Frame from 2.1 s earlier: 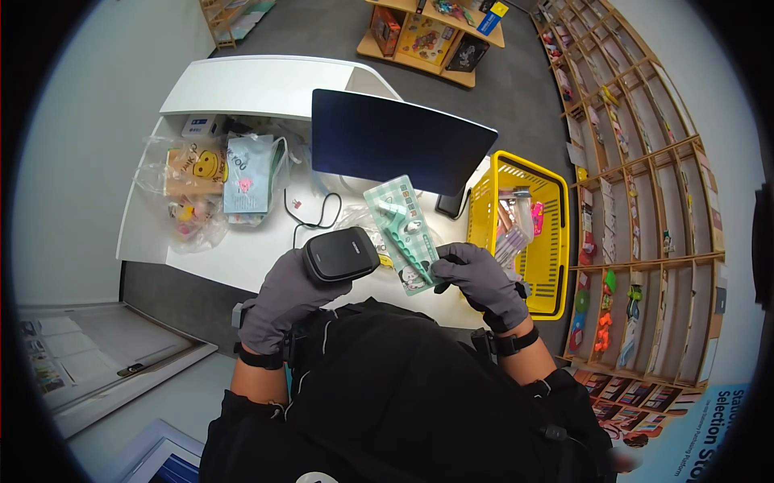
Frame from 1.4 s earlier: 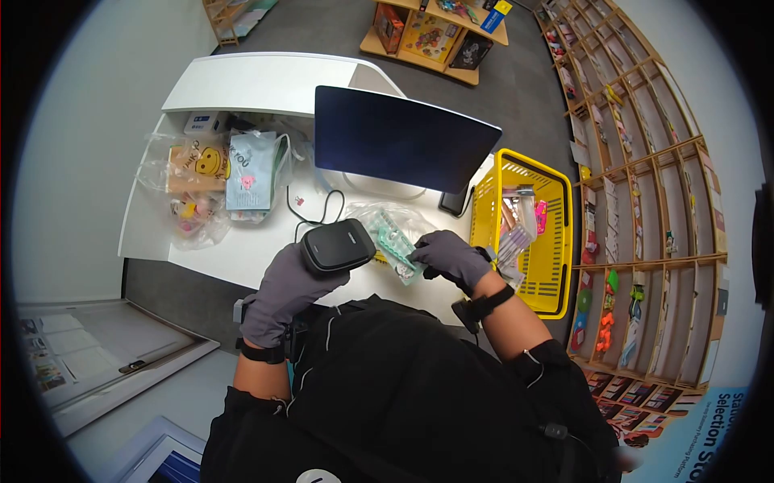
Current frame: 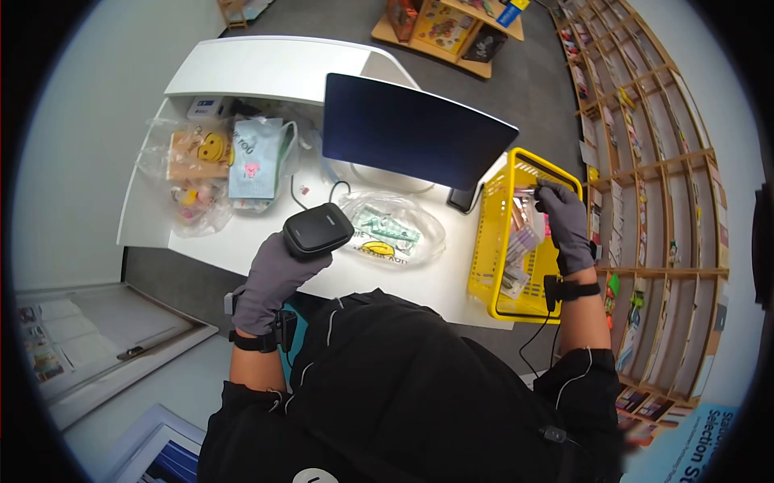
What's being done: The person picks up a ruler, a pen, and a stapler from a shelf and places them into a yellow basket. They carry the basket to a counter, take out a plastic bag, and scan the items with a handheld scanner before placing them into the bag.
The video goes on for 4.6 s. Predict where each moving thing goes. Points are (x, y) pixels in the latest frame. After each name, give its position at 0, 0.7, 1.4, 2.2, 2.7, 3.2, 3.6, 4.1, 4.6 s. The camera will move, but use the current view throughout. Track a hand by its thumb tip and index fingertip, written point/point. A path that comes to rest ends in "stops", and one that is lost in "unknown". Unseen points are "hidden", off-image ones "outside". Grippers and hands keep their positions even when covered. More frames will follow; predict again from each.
black handheld barcode scanner: (318, 229) (316, 222) (318, 217) (324, 214) (414, 256) (417, 258) (387, 240) (250, 215) (243, 226)
pack of purple pens: (521, 242) (517, 236) (519, 232) (560, 229) (493, 237) (494, 241) (491, 240) (464, 230) (384, 222)
left hand: (327, 256)/(317, 246) (327, 247)/(318, 241) (327, 244)/(319, 240) (336, 243)/(329, 230) (407, 284)/(399, 250) (417, 291)/(408, 260) (388, 275)/(377, 246) (268, 241)/(263, 244) (260, 254)/(252, 241)
right hand: (539, 193)/(536, 185) (517, 241)/(531, 220) (518, 238)/(527, 233) (597, 237)/(602, 230) (533, 231)/(540, 221) (530, 236)/(536, 223) (530, 230)/(536, 220) (495, 213)/(498, 208) (397, 225)/(400, 222)

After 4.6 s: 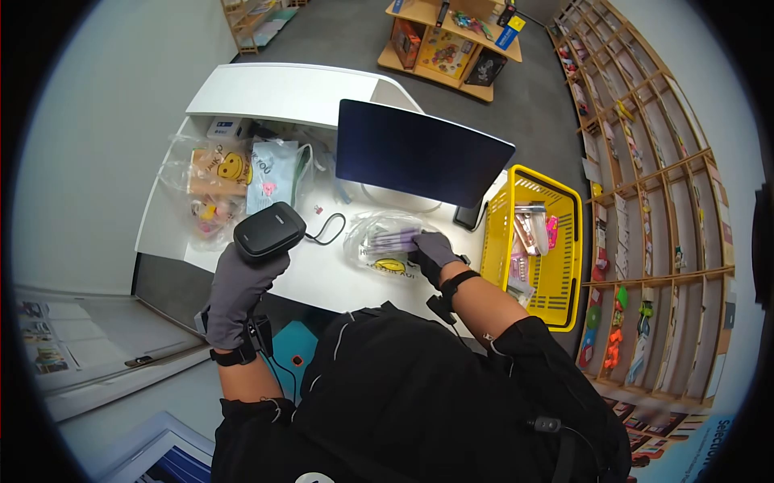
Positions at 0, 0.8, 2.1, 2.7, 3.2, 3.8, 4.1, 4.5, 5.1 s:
black handheld barcode scanner: (270, 231) (279, 213) (285, 210) (292, 201) (302, 198) (354, 221) (370, 232) (404, 228) (469, 219)
black stapler in blister pack: (520, 293) (520, 293) (505, 299) (546, 244) (572, 235) (474, 241) (518, 234) (548, 224) (528, 231)
left hand: (285, 256)/(277, 246) (293, 235)/(287, 234) (295, 236)/(294, 230) (304, 227)/(301, 221) (313, 221)/(307, 221) (357, 250)/(350, 241) (373, 256)/(366, 243) (403, 258)/(398, 232) (461, 239)/(465, 207)
right hand: (408, 243)/(412, 241) (542, 212)/(544, 205) (504, 296)/(514, 292) (553, 252)/(557, 252) (584, 240)/(580, 247) (496, 236)/(493, 249) (518, 235)/(501, 241) (549, 225)/(521, 231) (533, 225)/(501, 244)

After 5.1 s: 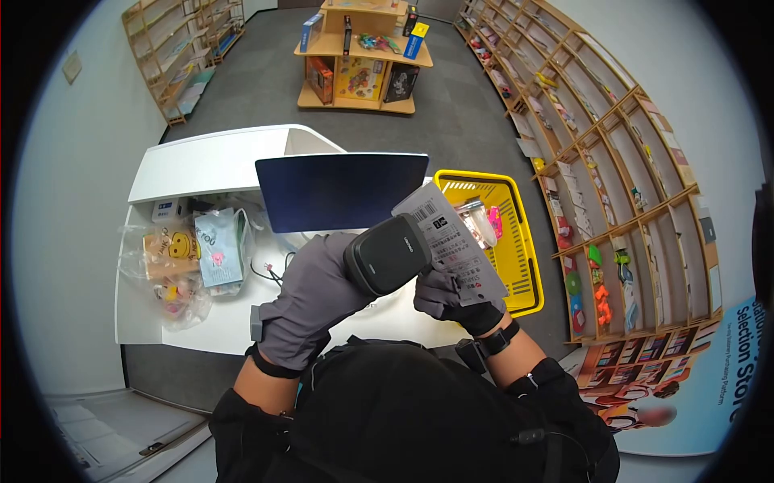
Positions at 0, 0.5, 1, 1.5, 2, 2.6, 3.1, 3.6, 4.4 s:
black handheld barcode scanner: (388, 254) (351, 257) (256, 294) (260, 300) (236, 323) (257, 297) (260, 285) (248, 296) (241, 290)
black stapler in blister pack: (453, 245) (459, 241) (470, 255) (378, 285) (347, 284) stops
left hand: (386, 275)/(381, 243) (357, 286)/(350, 254) (274, 313)/(265, 300) (277, 316)/(269, 316) (254, 339)/(246, 334) (273, 314)/(266, 307) (276, 304)/(270, 299) (264, 314)/(256, 304) (263, 309)/(252, 296)
right hand: (460, 236)/(431, 265) (475, 231)/(434, 263) (475, 247)/(444, 269) (378, 270)/(386, 270) (355, 277)/(357, 276) (408, 259)/(407, 245) (491, 264)/(495, 256) (462, 278)/(476, 270) (462, 277)/(480, 266)

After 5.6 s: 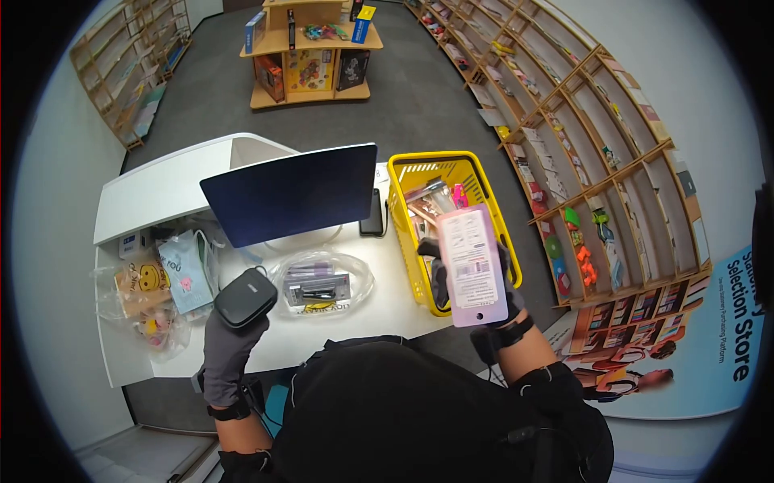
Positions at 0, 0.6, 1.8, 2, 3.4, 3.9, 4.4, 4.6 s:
black handheld barcode scanner: (246, 298) (314, 313) (220, 345) (224, 344) (221, 332) (217, 334) (220, 350) (222, 344)
pink stationery blister pack: (472, 266) (399, 289) (368, 306) (320, 305) (317, 290) stops
slim silver pen case: (443, 196) (443, 196) (443, 196) (443, 196) (443, 196) (443, 196) (454, 211) (463, 218)
left hand: (261, 315)/(253, 300) (316, 335)/(303, 307) (236, 362)/(232, 358) (238, 360)/(234, 359) (236, 346)/(232, 347) (234, 349)/(230, 349) (236, 365)/(229, 361) (236, 360)/(231, 358)
right hand: (493, 239)/(433, 242) (409, 255)/(366, 273) (368, 273)/(340, 296) (312, 308)/(315, 292) (393, 256)/(402, 209) (440, 226)/(453, 200) (455, 234)/(464, 229) (463, 235)/(470, 238)

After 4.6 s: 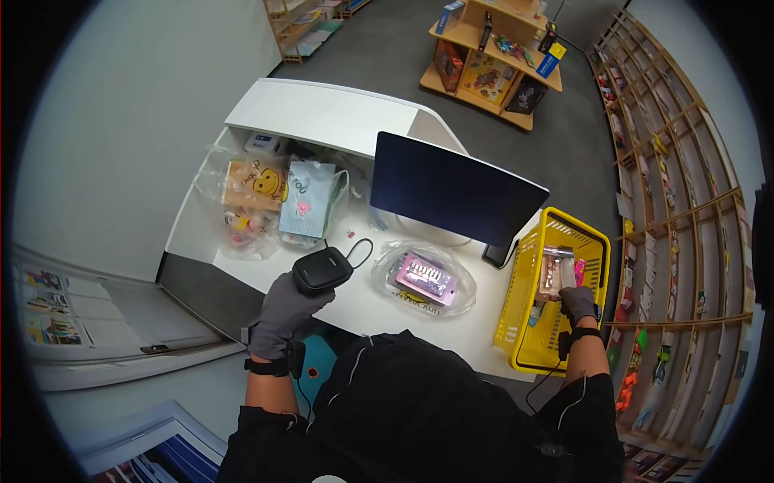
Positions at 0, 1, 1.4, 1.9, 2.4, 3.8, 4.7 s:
black handheld barcode scanner: (322, 270) (368, 254) (382, 263) (426, 290) (336, 271) (336, 272) (353, 303)
slim silver pen case: (567, 275) (543, 298) (529, 302) (503, 306) (499, 315) hidden hidden
left hand: (328, 291)/(321, 286) (375, 277)/(370, 257) (388, 289)/(385, 261) (419, 320)/(418, 291) (344, 294)/(336, 286) (343, 293)/(337, 291) (371, 325)/(363, 322)
right hand: (559, 290)/(562, 296) (556, 318)/(566, 295) (545, 319)/(551, 294) (526, 319)/(531, 295) (515, 332)/(519, 308) (480, 279)/(479, 253) (532, 273)/(562, 250)

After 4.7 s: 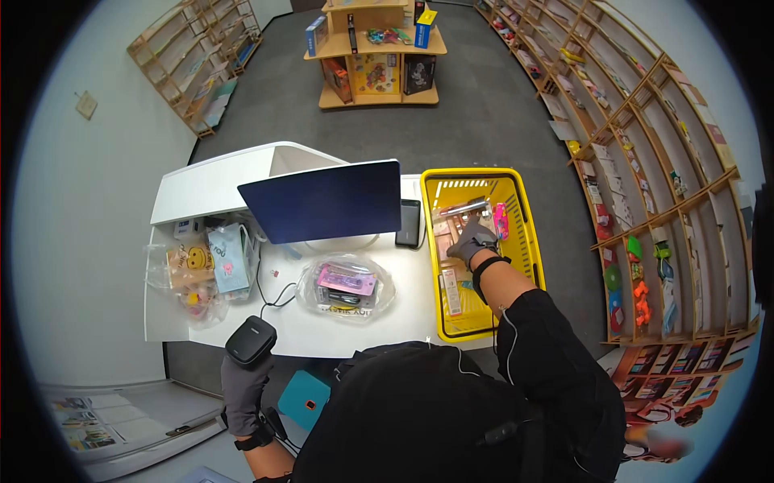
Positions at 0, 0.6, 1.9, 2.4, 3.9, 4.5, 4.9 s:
black handheld barcode scanner: (250, 341) (256, 339) (355, 336) (257, 354) (216, 286) (213, 308) (215, 296)
brown stationery pack with white back: (461, 226) (472, 229) (428, 314) (422, 298) (333, 262) stops
left hand: (269, 354)/(266, 353) (274, 356)/(267, 347) (359, 356)/(345, 335) (277, 371)/(262, 352) (226, 304)/(222, 287) (224, 326)/(220, 314) (227, 313)/(223, 301)
right hand: (451, 249)/(478, 212) (463, 247)/(480, 221) (459, 302)/(408, 316) (443, 285)/(406, 296) (449, 232)/(461, 200) (453, 201)/(455, 196) (462, 200)/(460, 196)

